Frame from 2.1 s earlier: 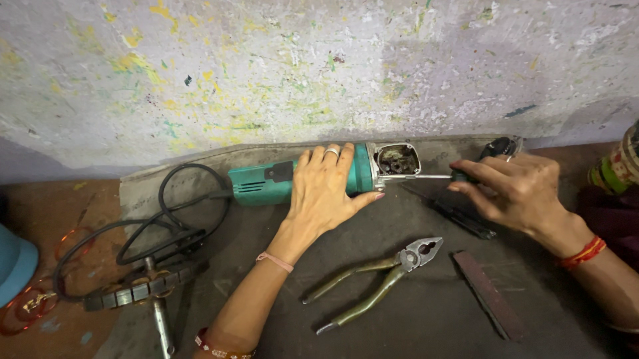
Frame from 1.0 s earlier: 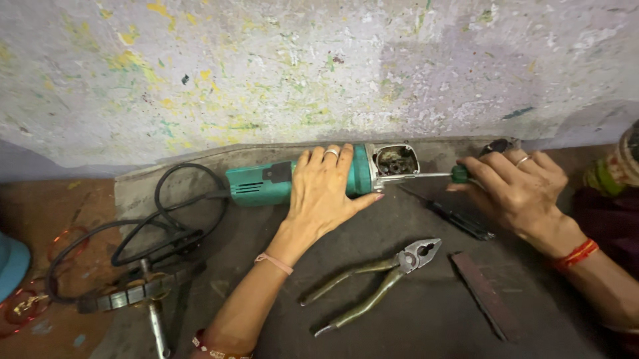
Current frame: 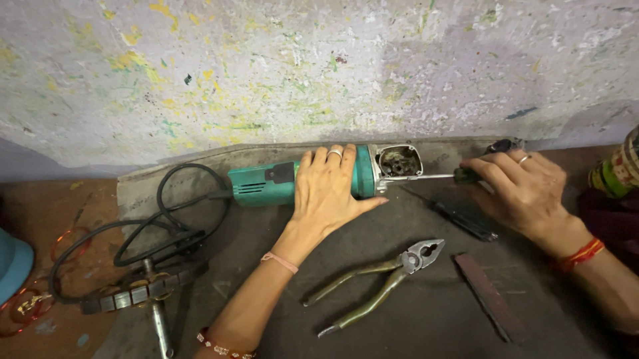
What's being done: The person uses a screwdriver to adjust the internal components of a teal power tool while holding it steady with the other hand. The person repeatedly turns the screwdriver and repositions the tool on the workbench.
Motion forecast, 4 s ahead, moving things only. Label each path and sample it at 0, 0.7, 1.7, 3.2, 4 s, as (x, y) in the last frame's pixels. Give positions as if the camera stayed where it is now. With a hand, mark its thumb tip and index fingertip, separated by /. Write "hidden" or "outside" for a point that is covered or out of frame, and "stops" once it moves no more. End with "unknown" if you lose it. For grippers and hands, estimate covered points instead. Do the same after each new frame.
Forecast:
right hand: (465, 178)/(466, 162) (454, 189)/(463, 167) (459, 181)/(460, 159) (462, 179)/(459, 153) (455, 180)/(451, 157)

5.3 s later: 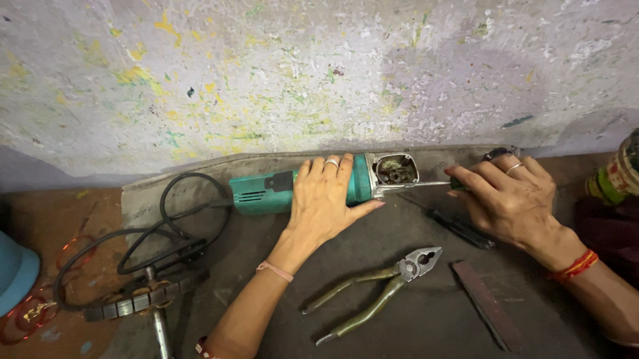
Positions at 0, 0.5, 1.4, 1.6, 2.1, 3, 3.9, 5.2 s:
right hand: (455, 186)/(452, 166) (449, 192)/(452, 169) (453, 193)/(452, 175) (447, 208)/(453, 177) (452, 194)/(454, 168) stops

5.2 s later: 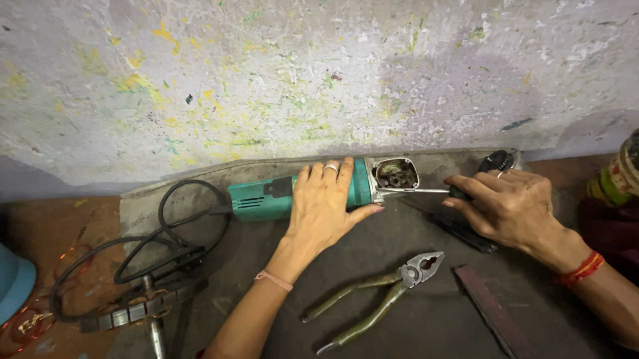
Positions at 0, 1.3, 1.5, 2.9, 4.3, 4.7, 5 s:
left hand: (380, 209)/(345, 157) (379, 207)/(346, 156) (378, 207)/(361, 156) (381, 207)/(345, 157) stops

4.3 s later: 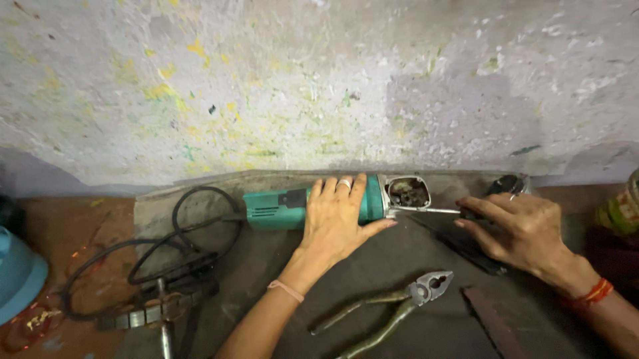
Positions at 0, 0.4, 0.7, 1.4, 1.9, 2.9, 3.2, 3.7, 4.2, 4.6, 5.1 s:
right hand: (461, 220)/(463, 201) (463, 219)/(466, 199) (462, 220)/(465, 200) (462, 219)/(464, 200) (468, 218)/(466, 200) (460, 218)/(459, 195) (466, 215)/(456, 197) (459, 221)/(457, 206) (457, 232)/(456, 203) (476, 204)/(477, 194) (471, 214)/(477, 195)

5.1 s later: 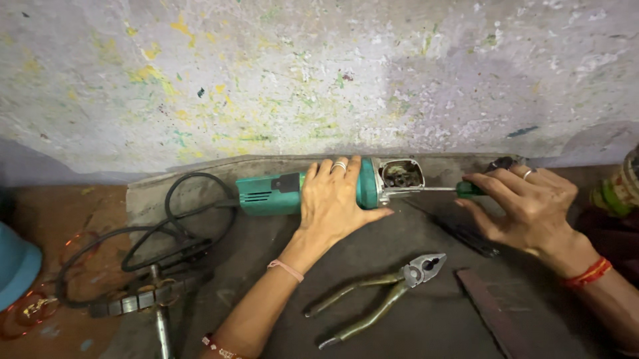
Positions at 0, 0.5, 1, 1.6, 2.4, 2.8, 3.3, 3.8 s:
teal angle grinder: (329, 187) (330, 188) (329, 186) (330, 188) (328, 188) (328, 221) (328, 211) (323, 199)
green-handled screwdriver: (456, 188) (454, 198) (454, 190) (459, 195) (475, 181) (467, 179) (458, 184) (456, 184)
left hand: (389, 215)/(353, 154) (387, 216)/(356, 156) (389, 214)/(354, 155) (388, 213)/(354, 157) (380, 207)/(353, 158) (376, 252)/(367, 173) (365, 246)/(350, 195) (378, 229)/(346, 177)
right hand: (465, 197)/(471, 178) (454, 203)/(466, 192) (471, 201)/(475, 181) (461, 199)/(462, 178) (479, 188)/(488, 170) (468, 188)/(477, 168) (459, 194)/(468, 176) (463, 192)/(468, 171)

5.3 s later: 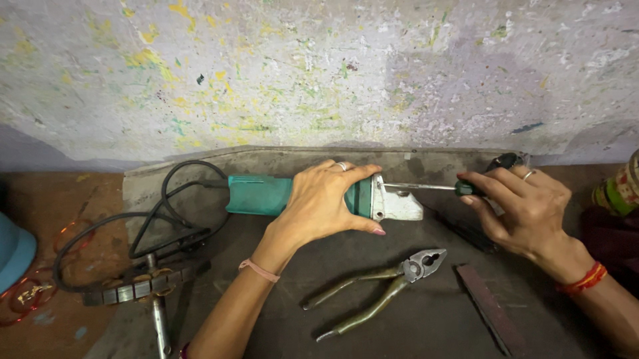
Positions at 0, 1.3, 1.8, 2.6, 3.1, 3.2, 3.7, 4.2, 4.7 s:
left hand: (381, 235)/(377, 169) (361, 229)/(358, 182) (360, 233)/(359, 166) (367, 235)/(359, 175) (373, 236)/(358, 171) stops
right hand: (464, 192)/(464, 174) (460, 201)/(475, 189) (480, 189)/(475, 172) (457, 205)/(464, 189) (468, 200)/(467, 177) (467, 202)/(465, 179) (460, 205)/(461, 183) (461, 200)/(470, 179) (462, 201)/(466, 180)

